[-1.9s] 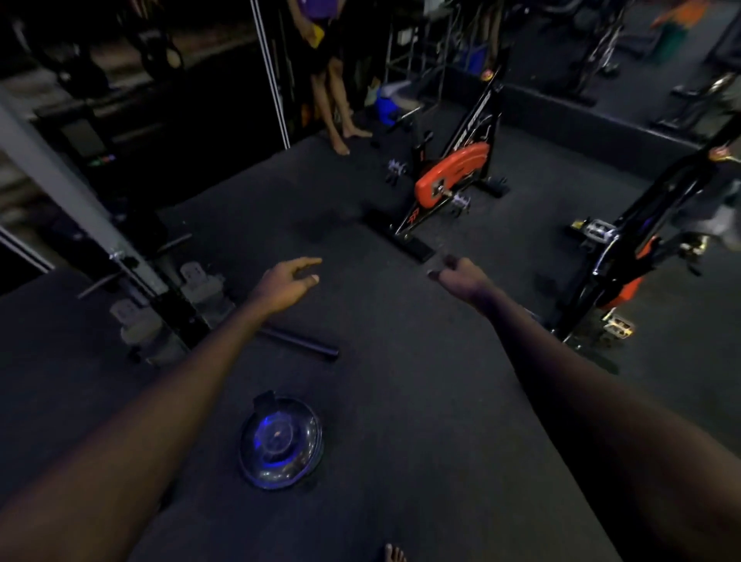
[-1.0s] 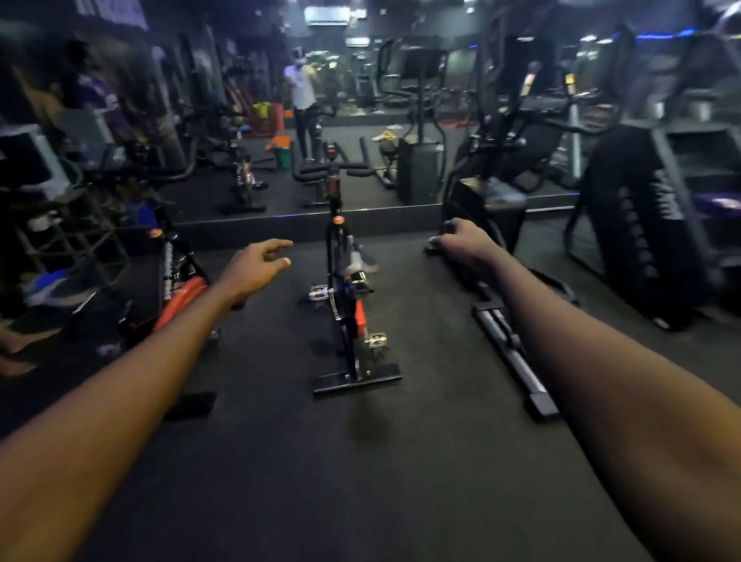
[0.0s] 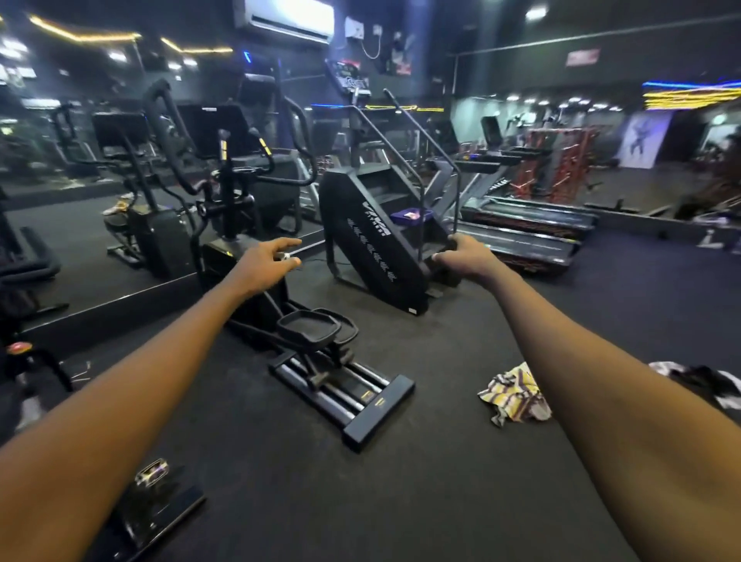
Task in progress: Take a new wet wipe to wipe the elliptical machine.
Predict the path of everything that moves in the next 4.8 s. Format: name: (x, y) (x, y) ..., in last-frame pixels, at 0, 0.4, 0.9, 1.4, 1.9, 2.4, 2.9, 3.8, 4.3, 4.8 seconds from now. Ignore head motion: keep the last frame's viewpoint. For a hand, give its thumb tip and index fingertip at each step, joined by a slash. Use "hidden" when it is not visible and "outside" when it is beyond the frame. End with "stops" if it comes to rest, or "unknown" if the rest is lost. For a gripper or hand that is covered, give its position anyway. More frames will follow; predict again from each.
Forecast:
left hand: (304, 262)/(307, 245) (373, 218)/(376, 206) (421, 186)/(423, 178) (448, 169)/(449, 163) (457, 160)/(458, 155) (461, 152)/(460, 148) (451, 146)/(450, 142) (432, 153)/(429, 151) (412, 161)/(408, 160) (404, 183)/(401, 183)
right hand: (433, 258)/(440, 252) (469, 223)/(476, 215) (497, 192)/(506, 183) (503, 174)/(509, 170) (502, 158)/(506, 155) (497, 153)/(499, 150) (481, 146)/(482, 143) (452, 151)/(450, 148) (430, 160)/(428, 159) (419, 186)/(416, 187)

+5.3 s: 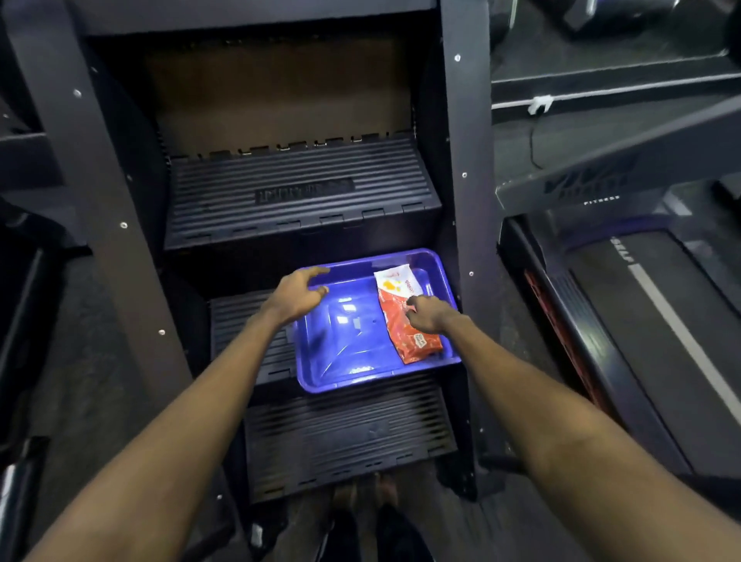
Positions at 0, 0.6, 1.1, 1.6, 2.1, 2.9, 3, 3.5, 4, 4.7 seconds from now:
white wet wipe: hidden hidden hidden hidden hidden (419, 314) (421, 314) (417, 320) (422, 319) (434, 316)
left hand: (324, 291)/(326, 273) (327, 294)/(331, 278) (324, 302)/(328, 284) (324, 300)/(329, 281) (329, 303)/(333, 284) (328, 305)/(331, 287) (327, 305)/(331, 287) (327, 307)/(331, 289) (334, 312)/(340, 294) (347, 313)/(353, 294)
right hand: (410, 311)/(412, 304) (417, 328)/(408, 310) (404, 311)/(403, 307) (408, 311)/(411, 312) (411, 313)/(410, 311) (425, 322)/(422, 312) (427, 321)/(422, 313) (421, 328)/(413, 318) (426, 328)/(420, 319) (428, 319)/(435, 313)

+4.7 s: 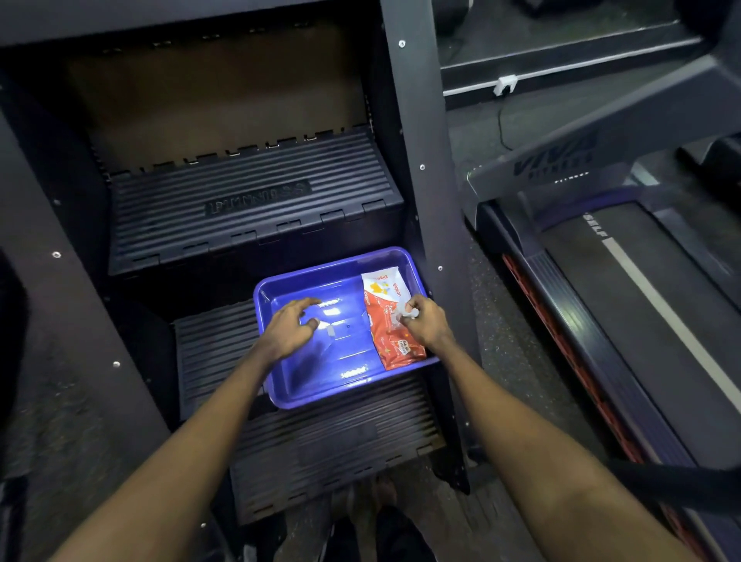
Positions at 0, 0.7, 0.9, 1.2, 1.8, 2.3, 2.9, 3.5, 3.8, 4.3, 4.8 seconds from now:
white wet wipe: (406, 315) (418, 324) (428, 355) (453, 419) outside hidden hidden hidden hidden hidden hidden
left hand: (314, 322)/(319, 302) (286, 359)/(290, 324) (275, 410)/(278, 363) (227, 535)/(225, 469) outside unknown
right hand: (401, 319)/(407, 313) (426, 340)/(415, 325) (428, 367)/(429, 356) (467, 435)/(446, 416) outside unknown

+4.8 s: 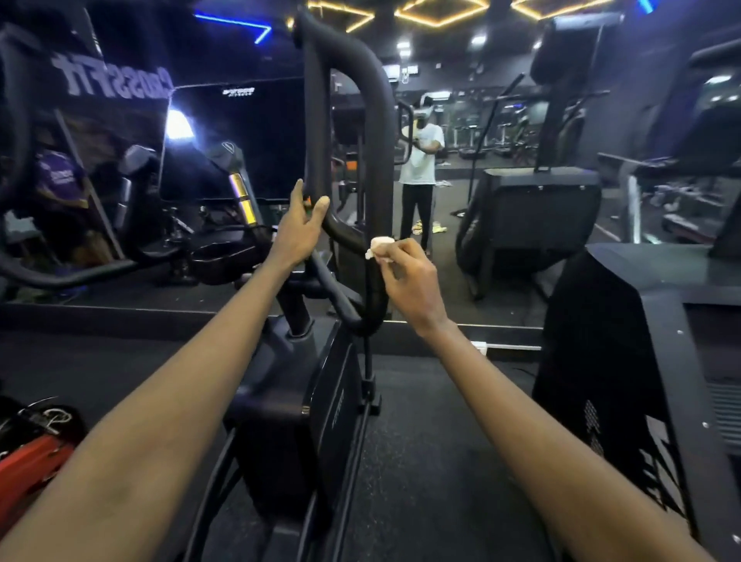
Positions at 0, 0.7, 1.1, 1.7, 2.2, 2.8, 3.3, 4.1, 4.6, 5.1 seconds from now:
white wet wipe: (379, 246) (367, 244) (376, 237) (382, 193) (385, 200) (382, 206) (376, 187) (368, 158) (362, 152) (357, 151)
left hand: (326, 198)/(304, 182) (328, 198)/(319, 185) (329, 200)/(323, 186) (325, 198)/(314, 185) (327, 173)/(321, 176) (329, 178)/(318, 173) (319, 155)/(316, 153) (318, 135)/(306, 118) stops
right hand: (383, 259)/(377, 250) (371, 252)/(366, 240) (380, 241)/(382, 231) (392, 202)/(390, 189) (394, 213)/(395, 203) (395, 215)/(392, 200) (391, 193)/(386, 179) (381, 165)/(377, 150) (374, 147)/(369, 130) (368, 150)/(361, 139)

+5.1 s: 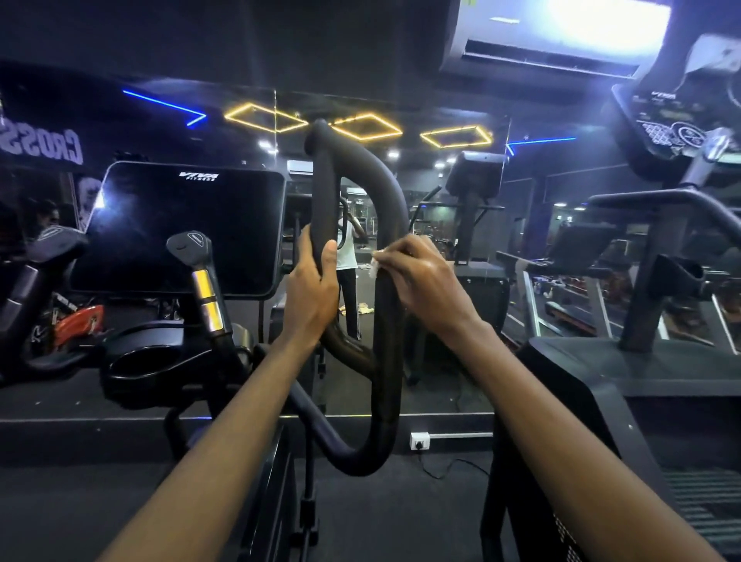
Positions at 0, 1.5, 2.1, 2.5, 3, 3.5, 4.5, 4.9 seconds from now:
white wet wipe: (375, 263) (375, 196) (356, 163) (327, 148) (316, 165) (308, 184) (312, 240) (310, 264)
left hand: (330, 243)/(311, 222) (332, 242)/(315, 224) (330, 221)/(309, 190) (324, 261)/(310, 227) (321, 294)/(308, 257) (317, 303)/(306, 270) (316, 333)/(305, 296) (314, 337)/(307, 301)
right hand: (388, 264)/(380, 252) (382, 193)/(379, 181) (369, 165)/(366, 149) (342, 148)/(335, 136) (326, 168)/(326, 160) (323, 192)/(317, 178) (325, 248)/(321, 236) (325, 269)/(319, 258)

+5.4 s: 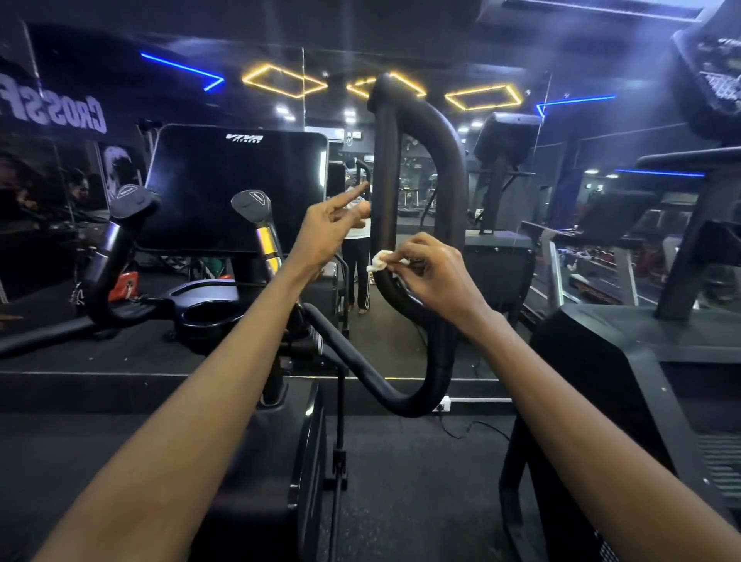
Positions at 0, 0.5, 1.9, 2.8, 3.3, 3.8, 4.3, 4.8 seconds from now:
white wet wipe: (380, 261) (389, 297) (410, 313) (314, 303) (262, 266) (255, 236) (247, 207) (253, 216)
left hand: (370, 213)/(363, 190) (383, 220)/(370, 192) (390, 251)/(369, 220) (241, 270)/(239, 237) (244, 236)/(227, 202) (216, 226)/(230, 205) (205, 225)/(233, 207) (221, 207)/(232, 202)
right hand: (393, 266)/(388, 260) (401, 300)/(396, 298) (424, 315)/(413, 311) (328, 308)/(318, 300) (271, 269)/(266, 261) (264, 240)/(261, 233) (258, 213)/(252, 207) (266, 220)/(260, 215)

